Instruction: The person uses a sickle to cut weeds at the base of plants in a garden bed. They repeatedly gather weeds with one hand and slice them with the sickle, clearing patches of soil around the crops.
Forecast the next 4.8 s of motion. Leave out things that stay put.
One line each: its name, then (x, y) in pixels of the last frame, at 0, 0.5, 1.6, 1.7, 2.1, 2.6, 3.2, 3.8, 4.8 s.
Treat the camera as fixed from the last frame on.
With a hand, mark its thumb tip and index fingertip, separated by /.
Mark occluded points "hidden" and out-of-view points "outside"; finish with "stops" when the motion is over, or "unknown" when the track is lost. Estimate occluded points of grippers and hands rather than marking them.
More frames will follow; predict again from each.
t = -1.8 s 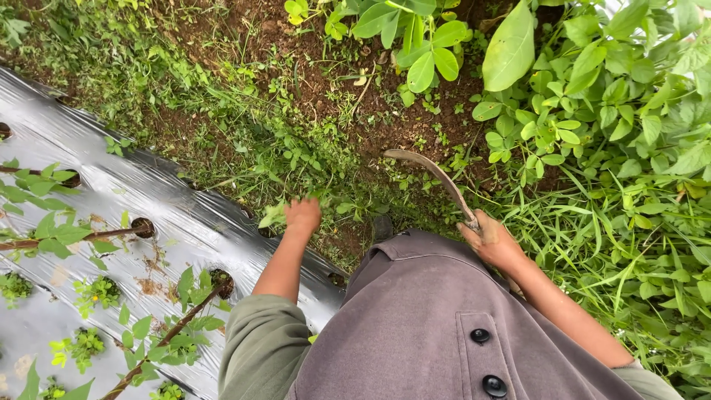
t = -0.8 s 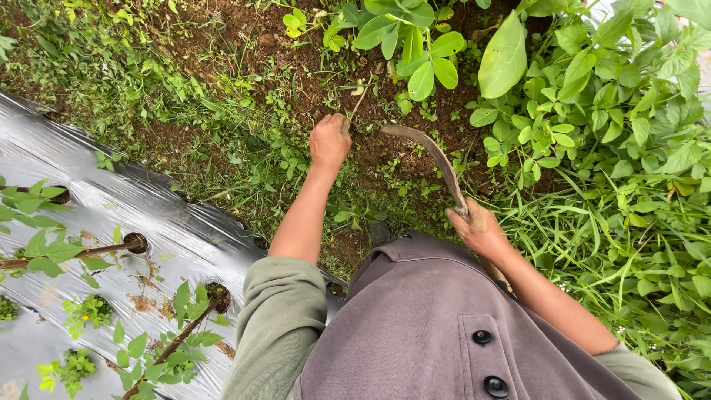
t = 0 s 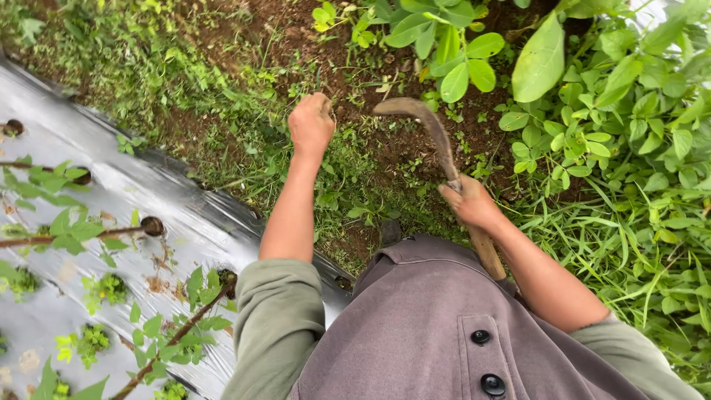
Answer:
curved sickle with wooden handle: (447, 159) (475, 188) (509, 211) (543, 222) (685, 303) outside (704, 328) (646, 350) (651, 353)
left hand: (322, 105)/(329, 107) (318, 213)/(318, 216) (428, 216)/(433, 209) (444, 217)/(451, 210) (557, 230)/(577, 226) (631, 235)/(651, 229) (686, 231)/outside (643, 179)/(690, 162) (600, 245)/(583, 197)
right hand: (440, 192)/(446, 197) (469, 221)/(480, 221) (517, 255)/(531, 245) (530, 271)/(546, 260) (637, 312)/(648, 313) (691, 354)/(697, 355) (662, 341)/(666, 345) (629, 382)/(626, 368) (618, 365)/(616, 354)

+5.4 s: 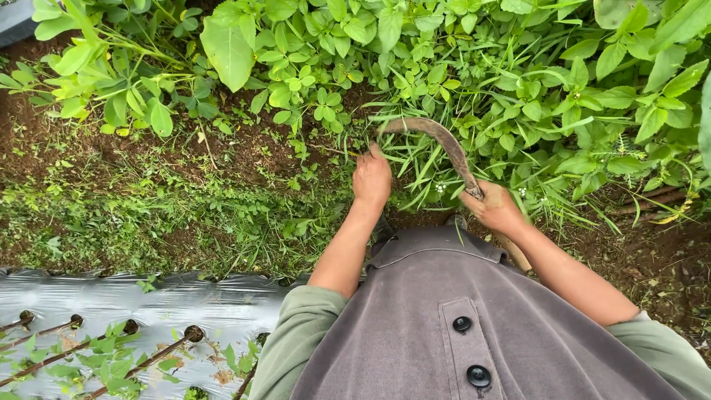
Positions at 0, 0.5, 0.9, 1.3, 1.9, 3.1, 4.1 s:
curved sickle with wooden handle: (462, 168) (451, 165) (464, 176) (507, 184) (456, 158) (413, 176) (450, 155)
left hand: (378, 157)/(371, 147) (378, 158)/(382, 152) (378, 161)/(384, 161) (381, 201)/(382, 200) (387, 182)/(380, 167) (359, 178)/(358, 176) (352, 132)/(346, 119)
right hand: (463, 199)/(471, 208) (464, 192)/(470, 203) (484, 207)/(484, 217) (501, 210)/(508, 219) (450, 191)/(464, 194) (432, 201)/(440, 206) (450, 185)/(457, 203)

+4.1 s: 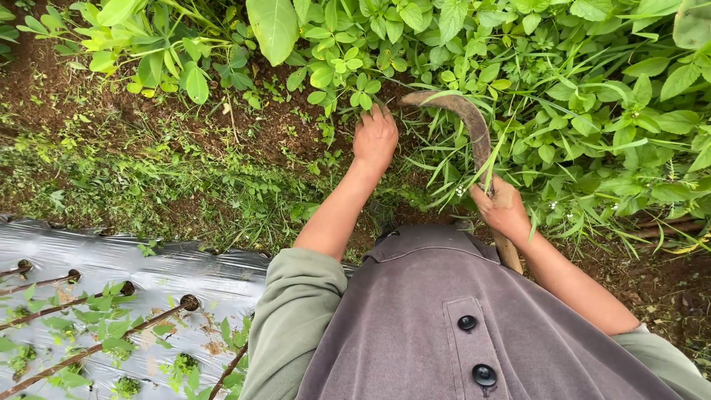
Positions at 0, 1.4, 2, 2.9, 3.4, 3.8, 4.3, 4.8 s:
curved sickle with wooden handle: (482, 156) (486, 160) (461, 154) (436, 139) (462, 153) (461, 145) (441, 139) (456, 164)
left hand: (384, 120)/(379, 105) (351, 224)/(338, 235) (375, 120)/(348, 103) (361, 122)/(362, 117) (363, 135)/(355, 136) (375, 119)/(363, 113) (366, 121)/(367, 118) (365, 191)/(361, 190)
right hand: (477, 187)/(482, 206) (479, 196)/(489, 209) (455, 189)/(467, 200) (431, 171)/(443, 180) (454, 185)/(463, 195) (453, 178)/(461, 184) (437, 171)/(443, 179) (449, 193)/(455, 203)

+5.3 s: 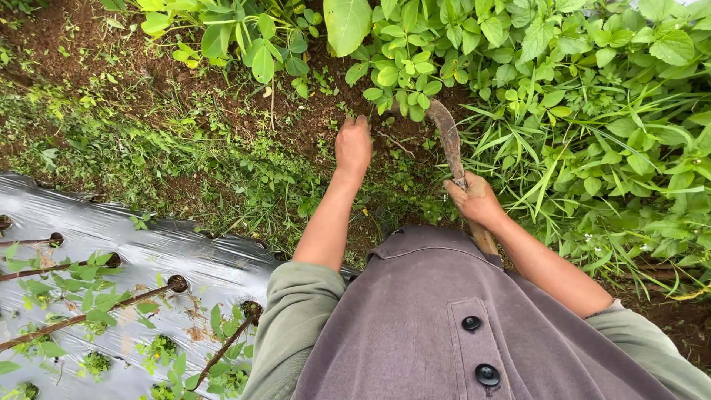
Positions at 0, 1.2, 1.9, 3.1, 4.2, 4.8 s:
curved sickle with wooden handle: (453, 156) (470, 173) (525, 173) (571, 186) (544, 153) (529, 150)
left hand: (368, 129)/(364, 125) (354, 189)/(369, 178) (457, 106)/(463, 103) (474, 64)/(493, 67) (463, 91)/(467, 91) (446, 90)/(453, 91)
right hand: (444, 187)/(453, 195) (463, 208)/(471, 216) (495, 201)/(499, 213) (539, 209)/(545, 222) (512, 199)/(519, 201) (510, 189)/(519, 200)

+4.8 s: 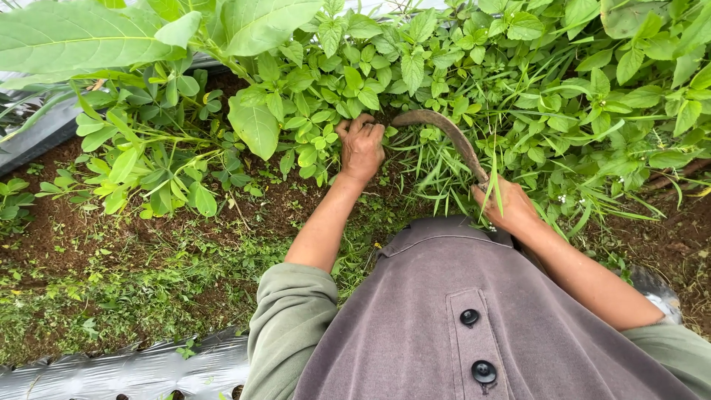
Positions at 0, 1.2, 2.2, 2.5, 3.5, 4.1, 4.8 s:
curved sickle with wooden handle: (469, 154) (496, 125) (438, 112) (433, 119) (433, 123) (442, 130) (480, 141)
bunch of leafy weeds: (347, 83) (343, 63) (309, 58) (308, 56) (300, 63) (307, 68) (324, 279)
left hand: (375, 137)/(381, 135) (379, 90)/(378, 90) (344, 92)/(350, 83) (346, 91)/(347, 87) (336, 92)/(344, 87) (331, 67)/(333, 80) (345, 301)/(345, 297)
right hand: (470, 196)/(485, 200) (490, 162)/(501, 163) (464, 166)/(452, 161) (437, 152)/(449, 158) (437, 159)/(444, 163) (452, 167)/(449, 160) (480, 182)/(490, 188)

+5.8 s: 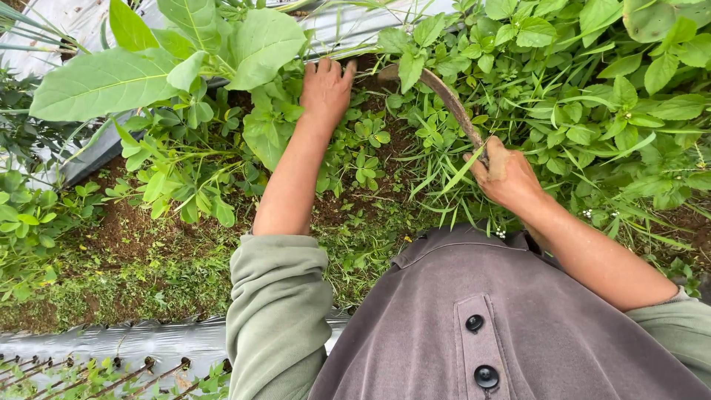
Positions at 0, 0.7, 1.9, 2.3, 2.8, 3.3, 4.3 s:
curved sickle with wooden handle: (468, 127) (428, 120) (427, 110) (427, 113) (422, 116) (420, 123) (458, 114)
small tuft of grassy weeds: hidden hidden hidden hidden (318, 87) (325, 88) (302, 243)
left hand: (341, 86)/(352, 60) (340, 91)/(345, 93) (332, 98)/(328, 73) (327, 100)/(343, 78) (325, 97)/(326, 100) (326, 92)/(326, 97) (299, 245)/(310, 237)
right hand: (472, 161)/(485, 166) (434, 150)/(444, 157) (433, 153)/(448, 149) (435, 151)/(447, 151) (428, 150)/(438, 148) (430, 151)/(436, 155) (468, 169)/(475, 165)

